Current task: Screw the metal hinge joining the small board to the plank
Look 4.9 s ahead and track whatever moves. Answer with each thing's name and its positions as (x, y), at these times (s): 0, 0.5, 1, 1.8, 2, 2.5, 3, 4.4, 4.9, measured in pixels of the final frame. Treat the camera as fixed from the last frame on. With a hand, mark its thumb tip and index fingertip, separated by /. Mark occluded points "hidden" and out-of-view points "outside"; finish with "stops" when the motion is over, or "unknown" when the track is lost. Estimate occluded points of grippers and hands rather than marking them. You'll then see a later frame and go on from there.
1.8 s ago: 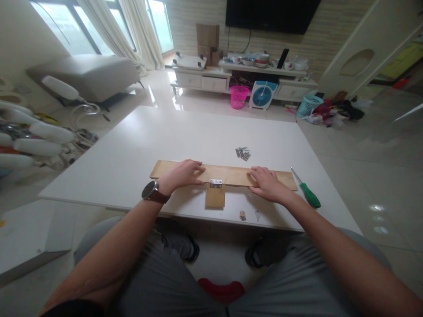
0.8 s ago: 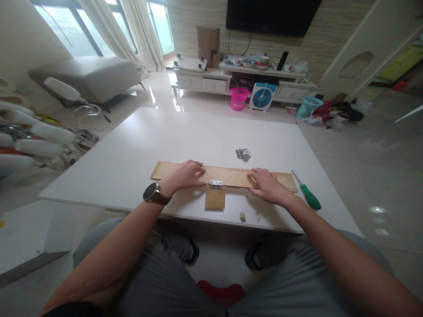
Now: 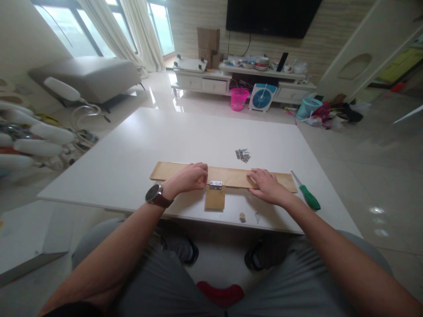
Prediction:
left hand: (201, 184)/(203, 186) (204, 183)/(205, 186) (206, 182)/(206, 186) (201, 184)/(204, 188) (201, 185)/(203, 189) (200, 186)/(202, 190) (199, 183)/(201, 186) (205, 201)/(198, 191) (183, 206)/(183, 197)
right hand: (250, 188)/(247, 179) (250, 188)/(247, 179) (250, 188)/(247, 178) (250, 188)/(247, 179) (250, 188)/(247, 179) (251, 188)/(247, 179) (250, 188)/(247, 179) (148, 212)/(154, 192) (149, 214)/(154, 192)

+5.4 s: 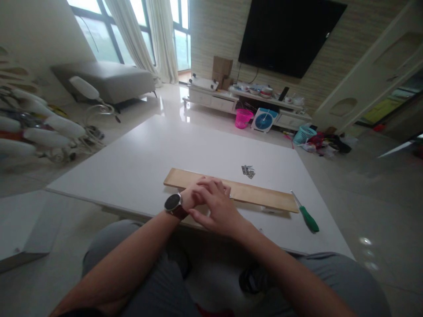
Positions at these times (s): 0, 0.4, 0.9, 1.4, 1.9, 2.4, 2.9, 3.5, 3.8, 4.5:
green-handled screwdriver: (305, 212) (305, 212) (305, 212) (305, 212) (305, 212) (305, 212) (305, 212) (305, 212) (305, 212) (296, 168)
right hand: (191, 211)/(192, 194) (278, 186)/(277, 181) (293, 191)/(292, 191) (288, 194)/(287, 194) (287, 195)/(286, 195) (286, 195)/(285, 196) (286, 196)/(285, 195) (300, 208)/(303, 205) (300, 218)/(302, 211) (297, 175)/(307, 168)

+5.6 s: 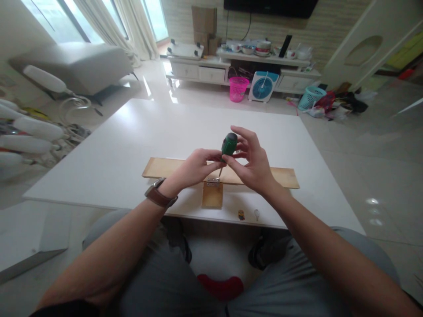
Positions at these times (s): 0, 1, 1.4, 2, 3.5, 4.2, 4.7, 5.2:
green-handled screwdriver: (226, 153) (218, 161) (222, 163) (220, 166) (226, 163) stops
left hand: (227, 163)/(230, 163) (201, 181)/(206, 168) stops
right hand: (224, 158)/(228, 129) (216, 158)/(219, 142) (221, 158)/(222, 145) (216, 162)/(218, 148) (217, 160)/(224, 150) (223, 160)/(220, 148) stops

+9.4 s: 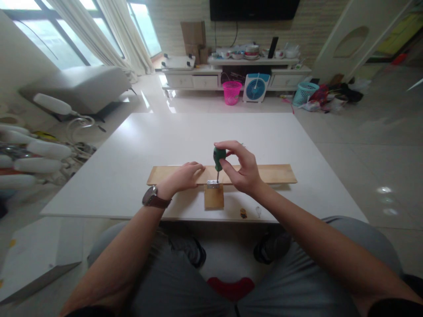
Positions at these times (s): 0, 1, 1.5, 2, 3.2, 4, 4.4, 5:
left hand: (195, 182)/(205, 172) (196, 181)/(205, 173) (196, 182)/(206, 172) (201, 181)/(211, 169) (223, 174)/(218, 178) stops
right hand: (222, 160)/(214, 149) (219, 160)/(220, 148) (217, 163)/(218, 150) (223, 161)/(215, 148) (215, 164)/(218, 146) (214, 164)/(221, 145) (214, 165)/(220, 147) (215, 164)/(223, 144)

